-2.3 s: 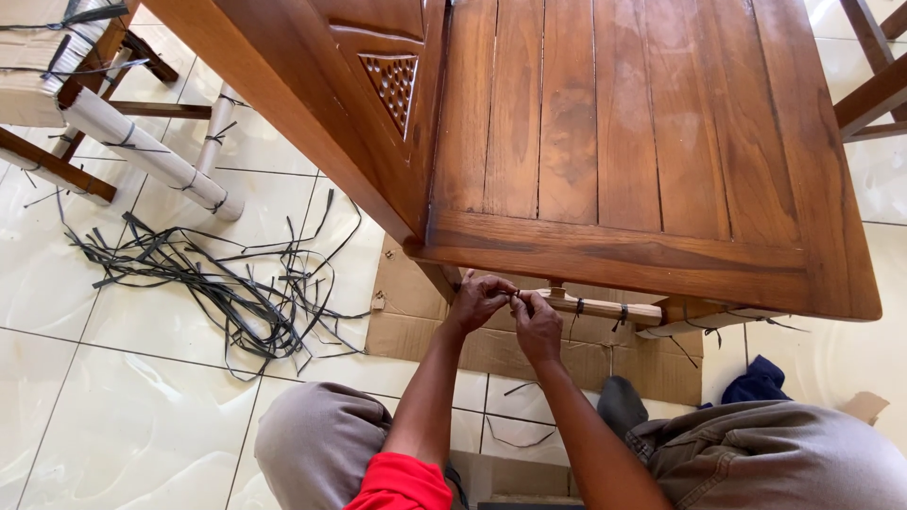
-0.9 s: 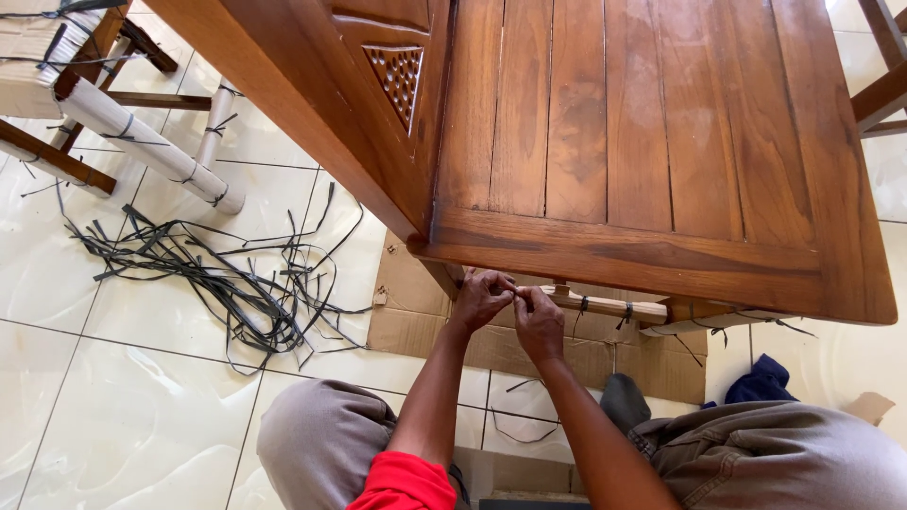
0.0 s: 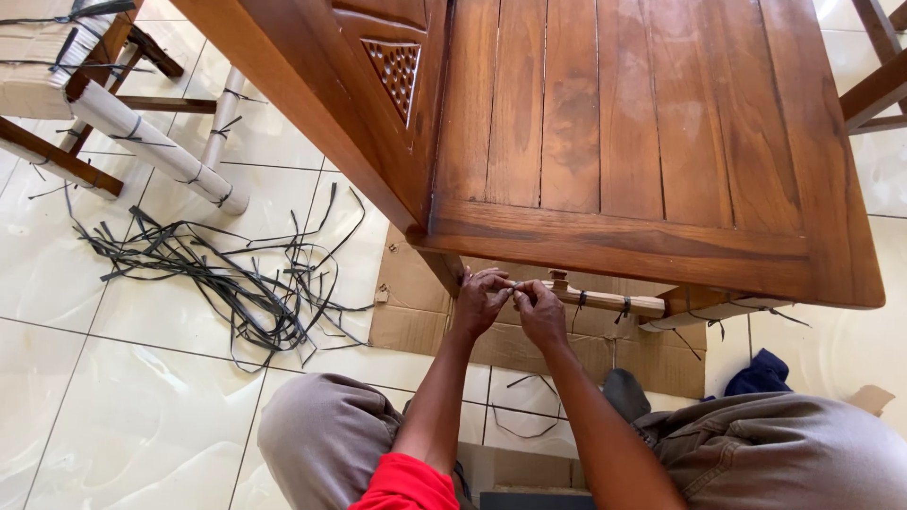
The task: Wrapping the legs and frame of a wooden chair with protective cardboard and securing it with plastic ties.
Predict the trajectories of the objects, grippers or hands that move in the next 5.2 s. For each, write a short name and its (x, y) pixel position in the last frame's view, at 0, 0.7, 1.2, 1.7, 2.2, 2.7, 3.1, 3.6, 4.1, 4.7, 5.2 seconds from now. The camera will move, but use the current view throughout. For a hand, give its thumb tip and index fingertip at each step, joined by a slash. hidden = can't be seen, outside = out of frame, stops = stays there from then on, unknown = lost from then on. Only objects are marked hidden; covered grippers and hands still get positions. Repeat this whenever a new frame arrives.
right hand: (518, 296)/(516, 291) (519, 298)/(516, 293) (521, 308)/(519, 303) (515, 312)/(515, 313) (525, 296)/(522, 301) (529, 285)/(527, 289) (519, 298)/(518, 298) (509, 295)/(520, 294) (510, 294)/(518, 294) (510, 294)/(520, 296) (508, 315)/(523, 307)

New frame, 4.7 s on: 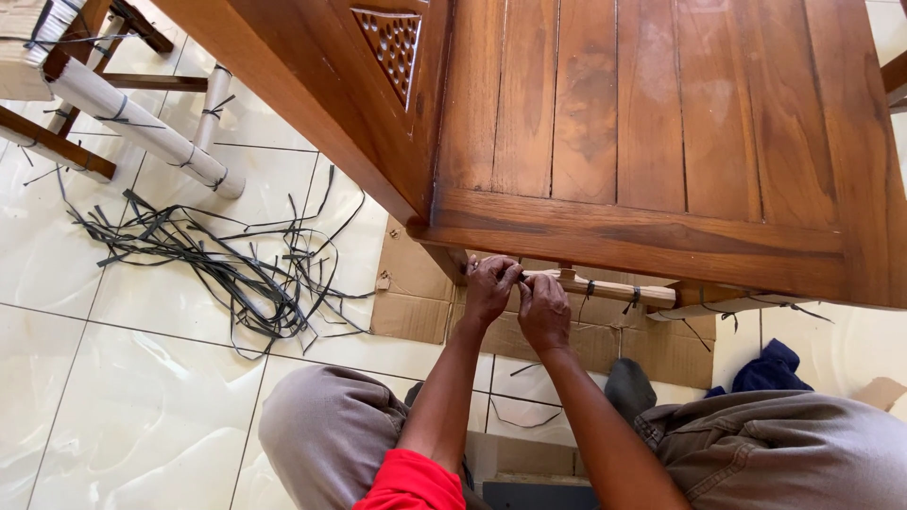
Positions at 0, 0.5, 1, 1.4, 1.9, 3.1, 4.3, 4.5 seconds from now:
long curved cardboard strip: (879, 392) (879, 392) (879, 392) (879, 392) (879, 392) (879, 392) (813, 429) (805, 428)
left hand: (521, 266)/(519, 269) (527, 271)/(521, 270) (527, 278)/(523, 268) (531, 292)/(513, 258) (564, 341)/(540, 311) (639, 373)/(632, 366) (652, 401)/(645, 393) (654, 402)/(645, 394)
right hand: (518, 283)/(528, 285) (515, 304)/(531, 296) (527, 348)/(534, 343) (536, 357)/(541, 353) (554, 367)/(554, 356) (656, 390)/(648, 392) (781, 444)/(803, 445) (771, 447)/(766, 449)

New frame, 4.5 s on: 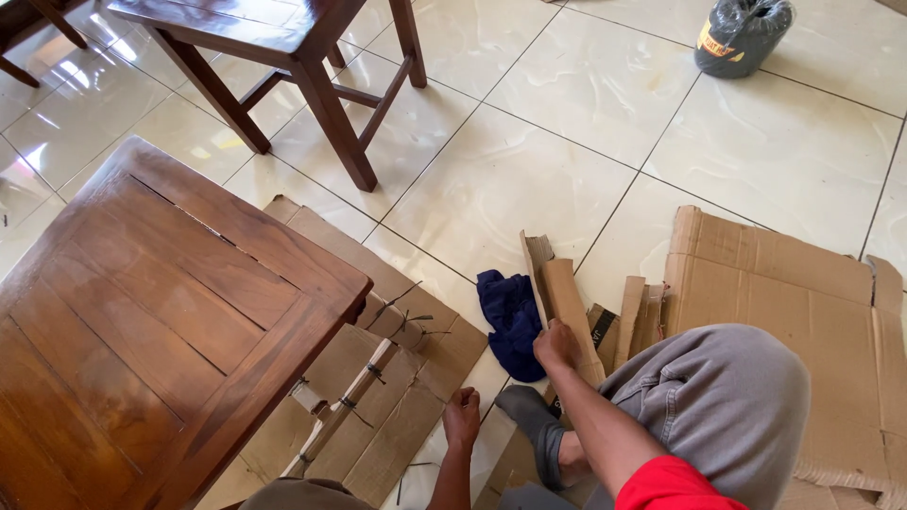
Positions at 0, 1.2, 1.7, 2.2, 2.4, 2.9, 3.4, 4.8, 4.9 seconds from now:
long curved cardboard strip: (541, 300) (481, 311) (450, 348) (443, 347) (433, 352) (388, 399) outside outside outside
left hand: (475, 393)/(473, 391) (422, 360)/(432, 356) (439, 341)/(435, 334) (454, 355)/(434, 343) (445, 366)/(424, 354) (364, 416)/(380, 413) outside outside outside
right hand: (546, 331)/(549, 332) (503, 307)/(485, 326) (470, 343)/(470, 365) (465, 348)/(460, 368) (456, 351)/(452, 372) (412, 407)/(411, 413) (347, 484)/(350, 492) outside outside

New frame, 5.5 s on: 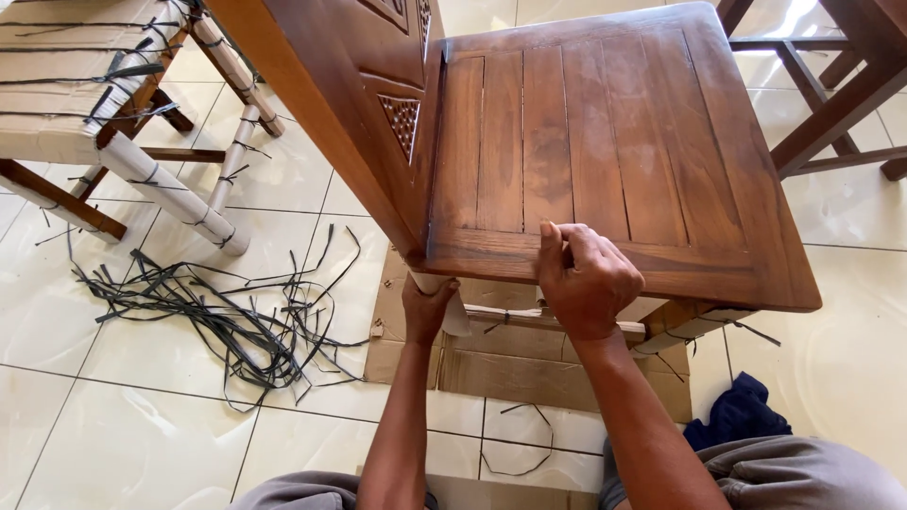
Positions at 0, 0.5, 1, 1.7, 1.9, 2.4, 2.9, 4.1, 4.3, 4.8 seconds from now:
varnished wooden chair with carved back: (524, 163) (529, 160) (527, 160) (540, 179) (547, 181) (546, 195) stops
long curved cardboard strip: (445, 302) (453, 302) (468, 318) (524, 354) (526, 352) (518, 348) (512, 350) (532, 360) stops
left hand: (462, 286)/(439, 268) (473, 284)/(450, 258) (495, 303)/(464, 269) (570, 346)/(520, 330) (565, 350)/(523, 323) (549, 350)/(521, 324) (502, 334)/(515, 312) (560, 372)/(537, 334) stops
right hand: (544, 222)/(552, 240) (564, 210)/(573, 240) (606, 211)/(613, 248) (670, 181)/(658, 205) (689, 214)/(678, 205) (539, 356)/(538, 327) (489, 353)/(525, 313) (596, 332)/(568, 316) (589, 330)/(562, 315) (580, 325)/(554, 312)

